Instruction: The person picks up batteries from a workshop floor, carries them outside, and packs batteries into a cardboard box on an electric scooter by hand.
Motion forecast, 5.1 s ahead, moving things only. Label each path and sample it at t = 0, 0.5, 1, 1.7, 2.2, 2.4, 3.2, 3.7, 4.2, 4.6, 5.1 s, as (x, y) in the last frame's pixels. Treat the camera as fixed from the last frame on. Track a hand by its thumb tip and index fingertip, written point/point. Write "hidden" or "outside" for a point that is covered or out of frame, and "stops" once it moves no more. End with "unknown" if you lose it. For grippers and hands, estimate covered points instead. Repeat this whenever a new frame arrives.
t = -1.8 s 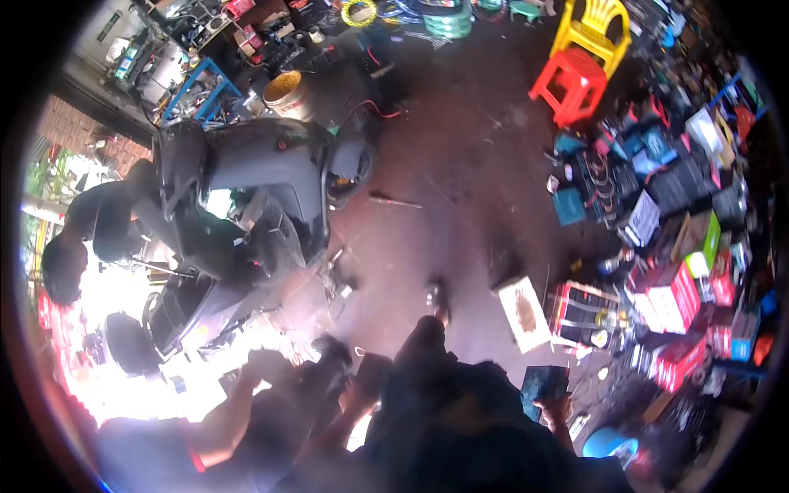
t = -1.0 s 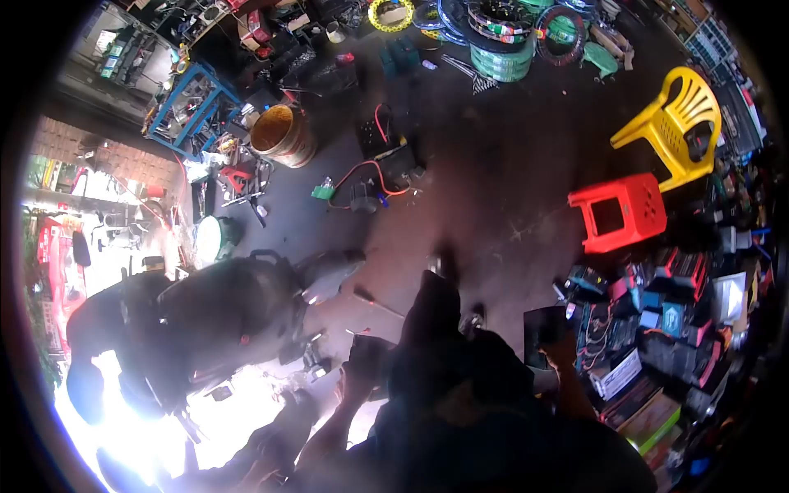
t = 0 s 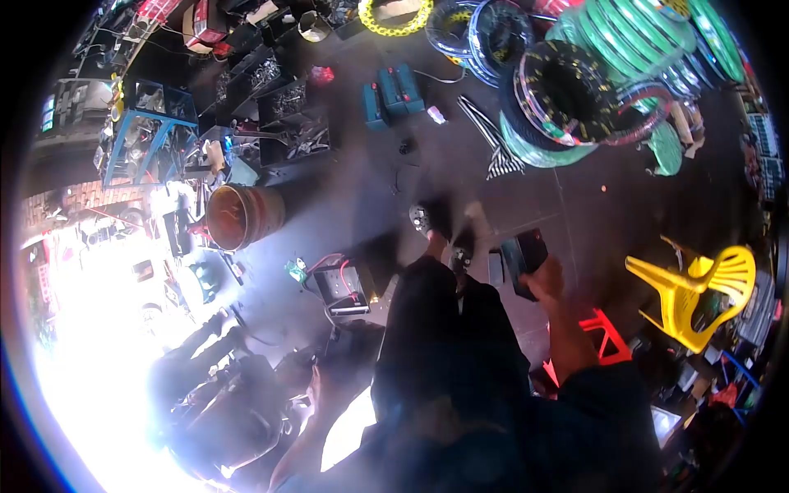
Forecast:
teal battery with dark sides: (523, 259) (480, 134) (478, 123) (455, 117) (455, 117) (455, 117) (455, 117) (455, 117) (455, 117) (455, 117) hidden
teal battery with white wire: (355, 345) (380, 207) (450, 136) (456, 139) stops
teal battery: (374, 105) (374, 105) (374, 105) (374, 105) (372, 108) (374, 130) (365, 149) (369, 185) (372, 195) (392, 230) (479, 320)
teal battery with handwriting: (392, 92) (392, 92) (392, 92) (392, 92) (397, 102) (401, 121) (401, 127) (393, 121) (383, 109) stops
teal battery with handwriting: (409, 89) (409, 89) (409, 89) (409, 89) (409, 89) (409, 89) (409, 89) (409, 89) (409, 83) (413, 87) (420, 115)
left hand: (357, 386)/(325, 359) (390, 218)/(363, 204) (448, 139)/(435, 133) (384, 113)/(362, 107) (377, 117)/(359, 114) (378, 140)/(361, 137) (374, 155)/(358, 157) (376, 192)/(359, 192) (384, 197)/(361, 204) (401, 230)/(388, 247) (495, 321)/(483, 348)
right hand: (523, 278)/(543, 260) (478, 137)/(495, 127) (473, 129)/(486, 122) (402, 80)/(406, 68) (375, 90)/(377, 80) (378, 111)/(376, 100) (399, 135)/(405, 111) (389, 129)/(397, 108) (396, 97)/(417, 82) (408, 94)/(419, 79) (428, 116)/(409, 94)

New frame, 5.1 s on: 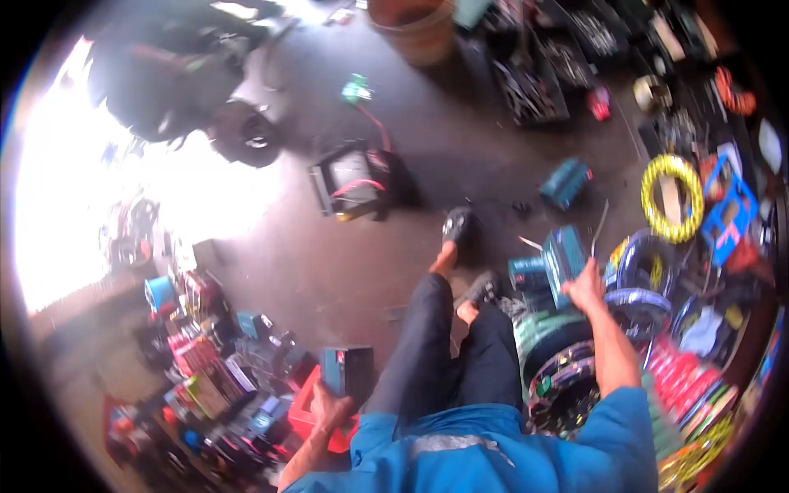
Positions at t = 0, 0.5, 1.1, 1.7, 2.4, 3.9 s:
teal battery: (348, 372) (289, 430) (193, 358) (129, 264) (107, 206) (121, 86)
teal battery with handwriting: (565, 261) (410, 326) (172, 217) (134, 183) (121, 141) (135, 60)
left hand: (352, 398)/(321, 385) (298, 444)/(297, 446) (189, 362)/(198, 375) (135, 280)/(140, 292) (104, 206)/(106, 215) (120, 89)/(119, 92)
right hand: (565, 290)/(592, 261) (413, 372)/(429, 322) (167, 232)/(165, 204) (128, 193)/(130, 174) (115, 148)/(118, 135) (130, 65)/(135, 58)

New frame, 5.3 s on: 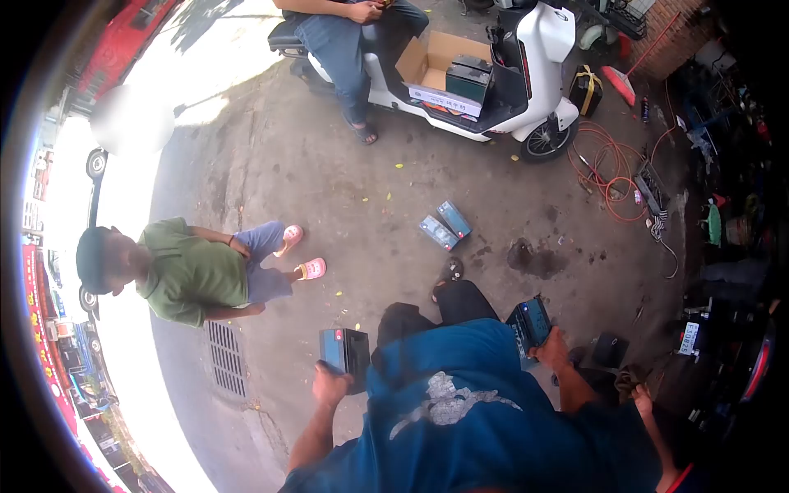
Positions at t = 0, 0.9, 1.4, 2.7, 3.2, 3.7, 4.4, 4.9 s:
teal battery: (344, 355) (350, 191) (389, 183) (397, 189) stops
teal battery with handwriting: (530, 327) (436, 151) (419, 162) hidden hidden (429, 172) stops
green battery with grey top: (466, 83) (466, 83) (466, 83) (460, 86) (466, 91) (429, 77) (363, 217) (374, 303)
green battery with grey top: (471, 67) (471, 67) (471, 67) (471, 67) (464, 68) (465, 72) (452, 72) (398, 162)
left hand: (350, 381)/(326, 369) (350, 187)/(333, 183) (394, 178)/(380, 181) (457, 78)/(460, 69) (458, 82)/(461, 75) (425, 67)/(429, 59) (366, 220)/(347, 215) (377, 301)/(366, 312)
right hand: (530, 356)/(551, 334) (439, 156)/(447, 139) (424, 166)/(427, 152) (465, 85)/(467, 70) (463, 67)/(466, 56) (468, 70)/(467, 59) (450, 70)/(452, 54) (388, 164)/(385, 142)

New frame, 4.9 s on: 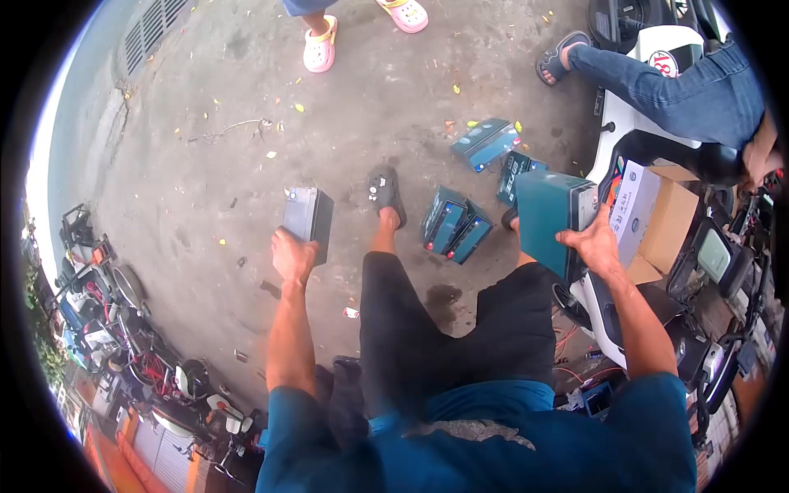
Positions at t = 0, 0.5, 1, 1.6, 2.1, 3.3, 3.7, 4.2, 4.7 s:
teal battery: (486, 143) (486, 143) (486, 143) (489, 138) (486, 181) (538, 244) (605, 227) (691, 255) (682, 253)
teal battery with handwriting: (519, 179) (519, 179) (519, 179) (528, 173) (561, 204) (632, 220) (637, 226) (633, 240) (633, 240)
green battery with grey top: (306, 223) (317, 178) (322, 186) stops
green battery with grey top: (557, 222) (400, 124) (395, 133) stops
left hand: (311, 245)/(286, 235) (325, 194)/(302, 188) (414, 181)/(398, 148) (498, 157)/(492, 129) (512, 210)/(490, 177) (566, 292)/(543, 245) (624, 276)/(630, 219) (700, 268)/(718, 248) (691, 250)/(695, 250)
right hand: (562, 235)/(595, 208) (390, 135)/(412, 117) (506, 193)/(542, 191) (530, 184)/(550, 184) (584, 217)/(594, 218) (644, 244)/(656, 235) (656, 242)/(666, 242) (673, 260)/(670, 238) (636, 267)/(611, 253)

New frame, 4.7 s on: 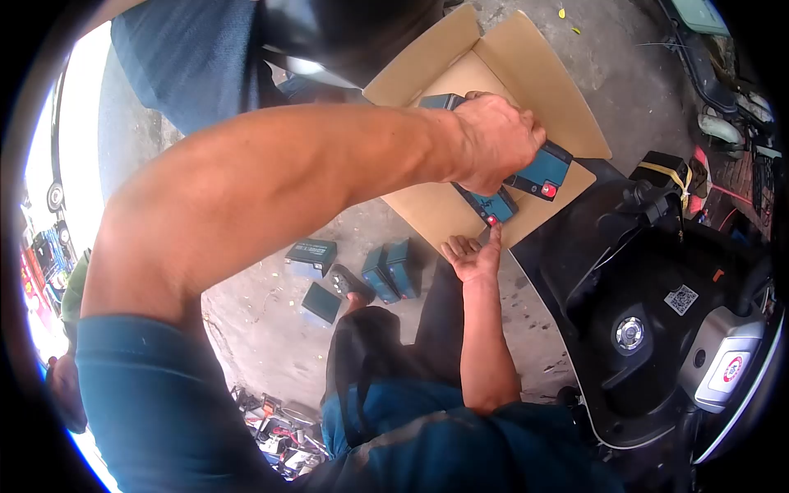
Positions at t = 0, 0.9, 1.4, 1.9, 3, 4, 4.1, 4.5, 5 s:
teal battery: (518, 157) (510, 164) (491, 137) stops
teal battery: (380, 275) (380, 275) (380, 275) (378, 268) (349, 289) (269, 320) (269, 318) (279, 294) (283, 270)
teal battery: (403, 269) (403, 269) (403, 269) (401, 258) (382, 268) (541, 114) (545, 109) (532, 108) (521, 101)
left hand: (483, 166)/(522, 133) (491, 155)/(516, 146) (382, 222)/(371, 193) (382, 283)/(362, 284) (353, 304)/(330, 304) (274, 363)/(238, 338) (276, 360)/(237, 333) (286, 342)/(239, 308) (289, 322)/(244, 283)
right hand: (504, 217)/(468, 225) (504, 211)/(480, 207) (460, 237)/(453, 237) (387, 273)/(416, 271) (374, 292)/(401, 278) (542, 169)/(598, 126) (548, 160)/(592, 116) (541, 149)/(564, 105) (519, 116)/(529, 92)

